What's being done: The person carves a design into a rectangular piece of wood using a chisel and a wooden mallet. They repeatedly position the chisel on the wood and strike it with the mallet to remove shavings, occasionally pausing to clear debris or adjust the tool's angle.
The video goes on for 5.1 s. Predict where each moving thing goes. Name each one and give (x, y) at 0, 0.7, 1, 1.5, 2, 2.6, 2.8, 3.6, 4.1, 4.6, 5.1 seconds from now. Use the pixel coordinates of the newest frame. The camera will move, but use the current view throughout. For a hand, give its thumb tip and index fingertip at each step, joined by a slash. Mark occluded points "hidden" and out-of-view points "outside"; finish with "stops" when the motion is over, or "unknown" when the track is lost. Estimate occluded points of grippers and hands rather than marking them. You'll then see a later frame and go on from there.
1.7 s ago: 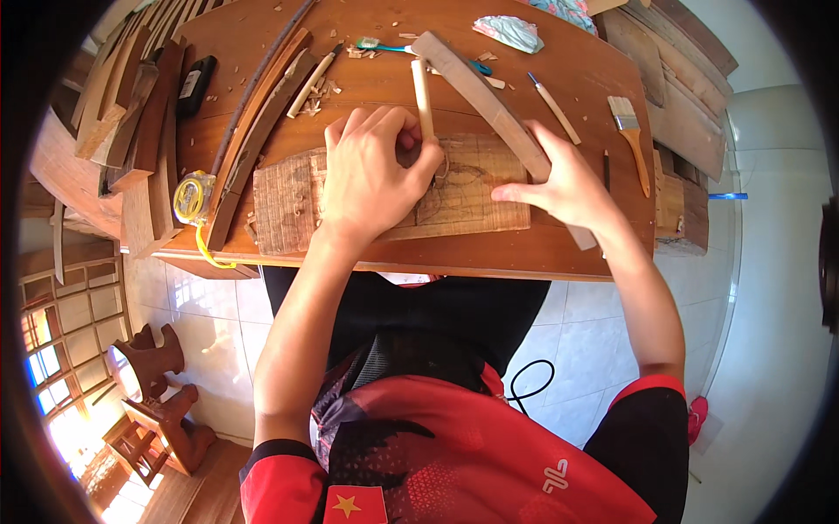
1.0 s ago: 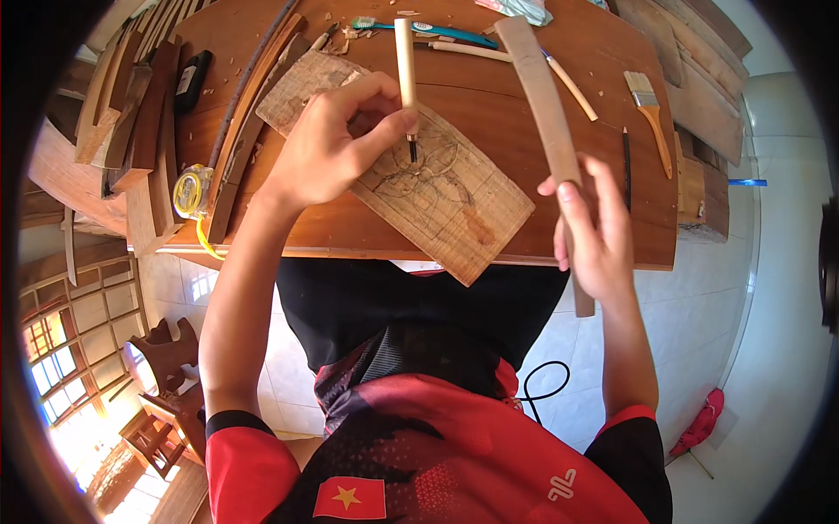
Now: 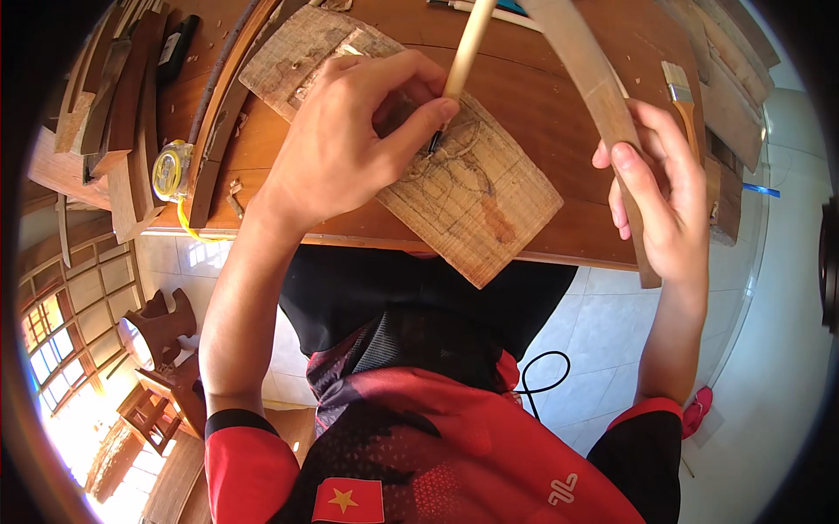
chisel with pale wooden handle: (460, 72) (450, 76) (443, 76) (432, 75) (423, 76) (400, 95) (394, 96) (381, 101) (384, 102) (380, 102) (370, 109)
long brown wooden stick mallet: (611, 115) (618, 86) (646, 74) (627, 59) (645, 53) (650, 58) (648, 46) (596, 33) (637, 40) (623, 50) (570, 129)
left hand: (444, 106)/(439, 90) (439, 106)/(429, 86) (436, 111)/(426, 90) (430, 111)/(415, 97) (428, 111)/(407, 106) (405, 121)/(388, 120) (401, 125)/(387, 126) (396, 136)/(367, 150) (401, 132)/(367, 146) (397, 138)/(371, 152) (396, 154)/(393, 150)
right hand: (620, 143)/(611, 106) (640, 72)/(611, 56) (628, 56)/(598, 36) (617, 34)/(588, 18) (597, 22)/(585, 32) (585, 1)/(564, 4) (570, 1)/outside outside/(527, 7) outside outside (556, 122)/(558, 110)

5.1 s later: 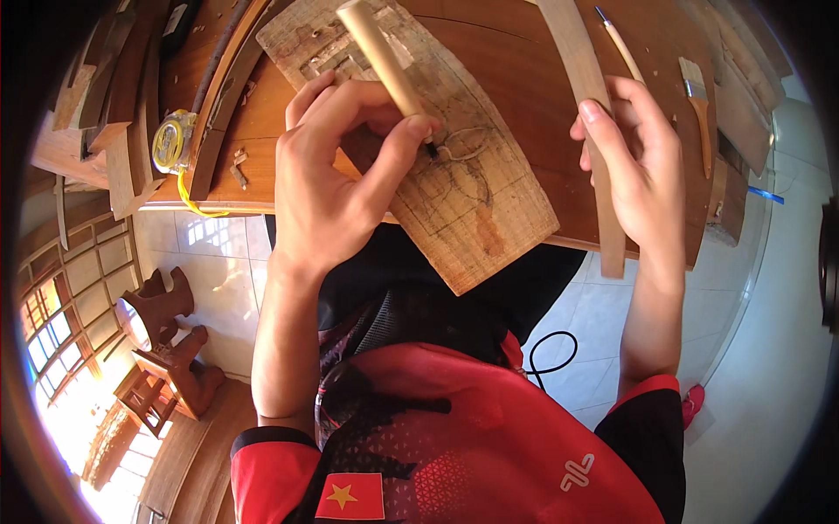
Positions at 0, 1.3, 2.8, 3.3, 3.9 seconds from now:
chisel with pale wooden handle: (391, 76) (323, 98) (521, 108) (518, 113) (558, 147)
long brown wooden stick mallet: (594, 111) (544, 62) stops
left hand: (416, 123)/(413, 119) (359, 123)/(364, 110) (379, 192)/(388, 144) (387, 200)/(388, 152) (385, 198)/(422, 164)
right hand: (579, 103)/(580, 92) (447, 173)/(449, 160) (528, 95)/(507, 92) (524, 103)/(506, 98) (583, 148)/(556, 127)

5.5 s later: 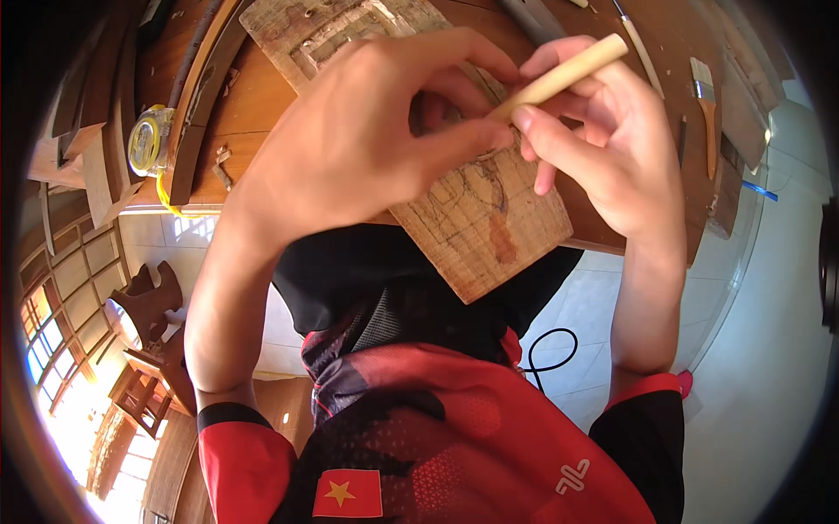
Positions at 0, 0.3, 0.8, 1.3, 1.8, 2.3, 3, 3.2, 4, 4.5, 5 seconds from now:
chisel with pale wooden handle: (540, 90) (529, 79) (518, 66) (500, 61) (496, 81) (480, 59) (410, 90) (394, 67) (458, 64) (450, 60) (453, 66)
long brown wooden stick mallet: (544, 29) (544, 29) (629, 73) (688, 92) (652, 86) (652, 98) (618, 117) (621, 107) (644, 107) (649, 104) (655, 101)
left hand: (481, 128)/(494, 77) (482, 124)/(484, 88) (476, 111)/(475, 80) (466, 109)/(461, 72) (451, 105)/(450, 80) (456, 106)/(460, 78) (388, 151)/(404, 124) (392, 129)/(399, 104) (451, 96)/(437, 77) (445, 92)/(434, 73) (449, 99)/(431, 76)
right hand: (521, 115)/(521, 71) (579, 79)/(597, 48) (615, 78)/(617, 58) (678, 90)/(653, 80) (658, 88)/(636, 78) (651, 114)/(631, 92) (613, 142)/(609, 128) (613, 125)/(614, 114) (632, 117)/(620, 88) unknown

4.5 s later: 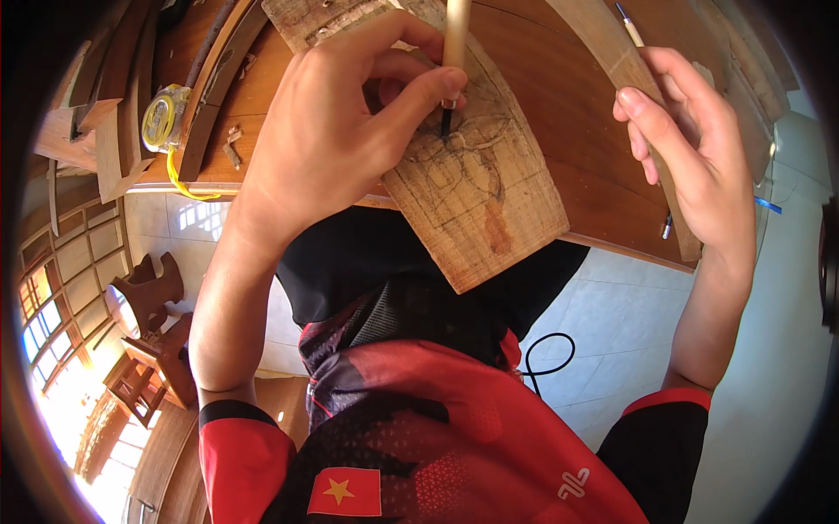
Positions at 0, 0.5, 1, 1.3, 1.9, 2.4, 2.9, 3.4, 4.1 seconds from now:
chisel with pale wooden handle: (455, 50) (458, 55) (480, 58) (482, 60) (479, 62) (474, 53) (444, 50) (434, 55) (431, 51)
long brown wooden stick mallet: (642, 87) (648, 83) (666, 77) (654, 76) (673, 80) (652, 67) (662, 72) (684, 81) (702, 70)
left hand: (449, 78)/(440, 62) (453, 84)/(438, 64) (472, 87)/(461, 60) (473, 89)/(463, 64) (470, 91)/(456, 64) (461, 87)/(438, 73) (452, 86)/(414, 85) (432, 78)/(402, 76) (438, 79)/(399, 82)

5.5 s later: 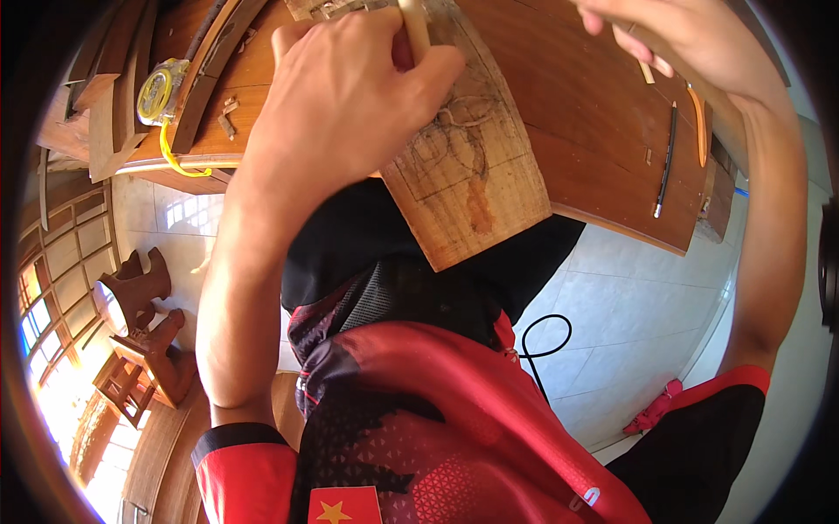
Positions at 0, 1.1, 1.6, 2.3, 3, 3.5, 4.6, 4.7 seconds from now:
chisel with pale wooden handle: (418, 34) (306, 66) (307, 73) (305, 70) (330, 59) (328, 54) (640, 167) (637, 166)
long brown wooden stick mallet: (669, 55) (585, 58) stops
left hand: (415, 74)/(403, 64) (346, 48)/(362, 50) (340, 58)/(362, 64) (342, 52)/(361, 59) (380, 46)/(385, 49) (376, 45)/(380, 54) (360, 205)/(423, 157) (388, 223)/(449, 161)
right hand: outside/(589, 2) (456, 168)/(455, 135) (452, 156)/(447, 134) (451, 162)/(452, 138) (449, 140)/(467, 142) (462, 134)/(474, 124) (595, 208)/(592, 189) (589, 213)/(582, 190)

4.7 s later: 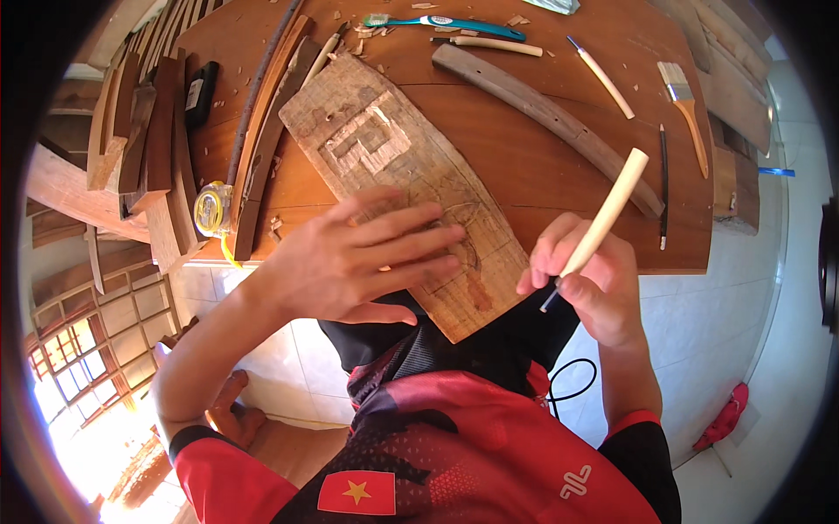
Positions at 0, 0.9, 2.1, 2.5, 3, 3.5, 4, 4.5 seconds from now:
rectangular carved wooden board: (409, 191) (424, 182) (432, 170) stops
chisel with pale wooden handle: (599, 229) (633, 214) (481, 88) (480, 87) (472, 103) (472, 100) (472, 100) (480, 97)
long brown wooden stick mallet: (556, 118) (556, 118) (556, 118) (556, 118) (556, 118) (556, 118) (556, 112) (661, 83)
left hand: (412, 306)/(449, 254) (414, 241)/(485, 141) (467, 133)/(468, 95) (474, 132)/(476, 108) (476, 133)/(471, 112) (476, 130)/(460, 110) (484, 130)/(461, 106) (490, 128)/(463, 113)
right hand: (556, 283)/(553, 262) (604, 210)/(585, 214) (483, 112)/(482, 102) (473, 86)/(480, 91) (491, 80)/(496, 63) (602, 145)/(616, 125) (601, 156)/(609, 133) (668, 68)/(647, 57)

